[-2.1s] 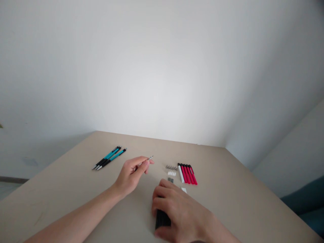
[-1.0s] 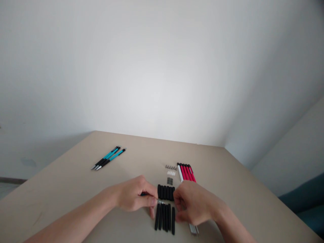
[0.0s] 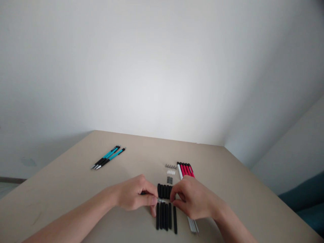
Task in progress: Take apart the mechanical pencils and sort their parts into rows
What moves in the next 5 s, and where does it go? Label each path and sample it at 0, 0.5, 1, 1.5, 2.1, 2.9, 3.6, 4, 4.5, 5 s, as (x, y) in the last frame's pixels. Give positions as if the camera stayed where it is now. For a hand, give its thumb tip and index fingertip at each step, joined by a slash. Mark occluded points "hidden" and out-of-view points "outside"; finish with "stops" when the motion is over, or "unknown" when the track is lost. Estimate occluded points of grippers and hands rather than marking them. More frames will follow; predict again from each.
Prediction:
teal pencil barrel: (144, 193) (143, 192) (143, 191) (143, 191) (146, 184) (144, 174) hidden hidden hidden hidden
thin white inner tube: (160, 200) (159, 197) (159, 197) (159, 197) (159, 182) (154, 170) (157, 173) (160, 175) stops
small metal spring: (164, 201) (163, 199) (163, 198) (163, 198) (164, 182) (173, 179) (173, 181) stops
left hand: (160, 202)/(157, 216) (159, 199)/(157, 214) (159, 198)/(158, 212) (159, 199)/(157, 211) (156, 183)/(153, 196) (153, 171)/(152, 180) (156, 174)/(155, 183) (158, 176)/(157, 185) stops
right hand: (179, 203)/(172, 206) (177, 204)/(172, 208) (182, 213)/(179, 213) (181, 214)/(177, 213) (167, 179)/(170, 189) (178, 178)/(174, 180) (177, 179)/(175, 181) (176, 179)/(175, 181) stops

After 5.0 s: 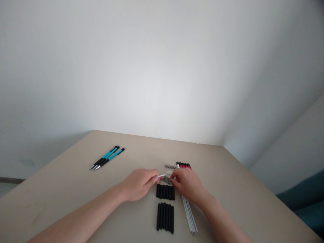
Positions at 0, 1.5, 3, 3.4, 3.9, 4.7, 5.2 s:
teal pencil barrel: hidden hidden (146, 177) (146, 178) (146, 178) (159, 168) (162, 165)
thin white inner tube: (161, 175) (171, 198) (192, 209) (192, 210) stops
left hand: (159, 176)/(157, 185) (158, 181)/(160, 184) (154, 177)/(148, 186) (155, 177)/(148, 187) (154, 179)/(152, 185) (152, 174)/(157, 163) (150, 164)/(153, 164)
right hand: (173, 178)/(172, 181) (164, 191)/(167, 195) (194, 200)/(198, 207) (187, 195)/(193, 202) (185, 193)/(190, 200) (168, 167)/(165, 169) (169, 165)/(167, 167)

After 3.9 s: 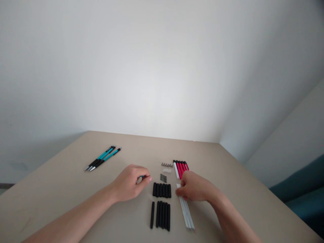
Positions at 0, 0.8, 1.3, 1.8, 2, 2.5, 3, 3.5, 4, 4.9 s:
teal pencil barrel: (142, 178) (155, 167) (158, 164) (155, 169) (155, 169) (155, 163) (155, 163) (160, 196) (161, 193) (157, 172)
left hand: (150, 178)/(148, 184) (148, 173)/(153, 162) (145, 163)/(149, 163) (144, 163)/(148, 161) (144, 164)/(148, 163) (141, 160)/(143, 159) (142, 160)/(144, 160) (155, 177)/(156, 178) (154, 176)/(155, 177) (149, 163)/(150, 164)
right hand: (181, 191)/(186, 197) (163, 166)/(161, 167) (164, 163)/(163, 165) (158, 177)/(155, 181) (160, 172)/(156, 179) (174, 168)/(173, 158) (176, 157)/(179, 156) (166, 161)/(162, 160) (162, 166)/(159, 163) (174, 165)/(173, 167)

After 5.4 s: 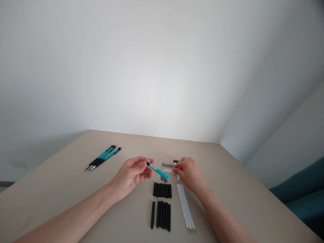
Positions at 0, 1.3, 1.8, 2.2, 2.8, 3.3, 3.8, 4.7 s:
teal pencil barrel: (158, 171) (158, 171) (163, 181) (177, 164) (196, 171) (194, 172) (190, 171) (190, 171)
left hand: (149, 163)/(151, 163) (149, 162)/(152, 162) (153, 167)/(153, 169) (146, 160)/(147, 157) (146, 162)/(147, 167) (147, 164)/(147, 170) (146, 165)/(146, 171) (112, 153)/(112, 155)
right hand: (174, 168)/(172, 170) (176, 171)/(173, 172) (160, 173)/(163, 185) (175, 161)/(176, 167) (198, 168)/(196, 169) (197, 169)/(194, 169) (199, 167)/(195, 167) (184, 157)/(180, 156)

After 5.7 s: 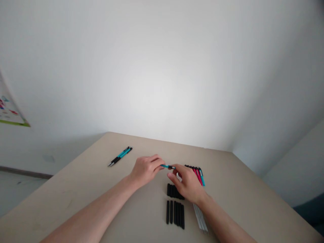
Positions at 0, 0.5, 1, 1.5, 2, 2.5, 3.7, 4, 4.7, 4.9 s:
teal and black mechanical pencil: (164, 166) (174, 162) (171, 164) (173, 162) (171, 161) (159, 160) (157, 164) (156, 165) (153, 157) (151, 157)
silver cone tip: (174, 167) hidden hidden hidden (173, 181) hidden (174, 169) (175, 170) (180, 156) (174, 160)
left hand: (164, 166)/(166, 167) (160, 161)/(160, 161) (157, 161)/(151, 170) (161, 161)/(157, 172) (174, 176)/(170, 183) (170, 168)/(170, 167) (167, 168)/(165, 168) (167, 168)/(165, 169) (163, 160)/(162, 161) (162, 158)/(161, 160)
right hand: (170, 171)/(172, 176) (185, 160)/(187, 174) (182, 164)/(184, 176) (184, 161)/(184, 171) (175, 168)/(169, 174) (172, 168)/(170, 181) (173, 167)/(172, 174) (173, 167)/(173, 176) (182, 156)/(178, 156) (177, 160)/(173, 160)

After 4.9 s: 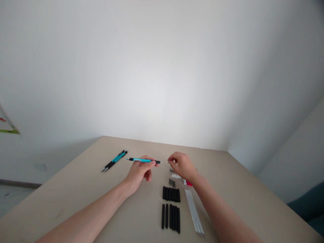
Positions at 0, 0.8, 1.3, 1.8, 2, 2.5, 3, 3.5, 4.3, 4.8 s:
silver cone tip: (169, 162) (168, 169) (169, 169) stops
right hand: (172, 162)/(168, 163) (176, 168)/(166, 168) (177, 171)/(166, 172) (178, 168)/(170, 168) (179, 168)/(171, 170) (179, 167)/(171, 169) (180, 169)/(170, 170) (181, 166)/(172, 166) (182, 166)/(174, 168) (176, 163)/(174, 164)

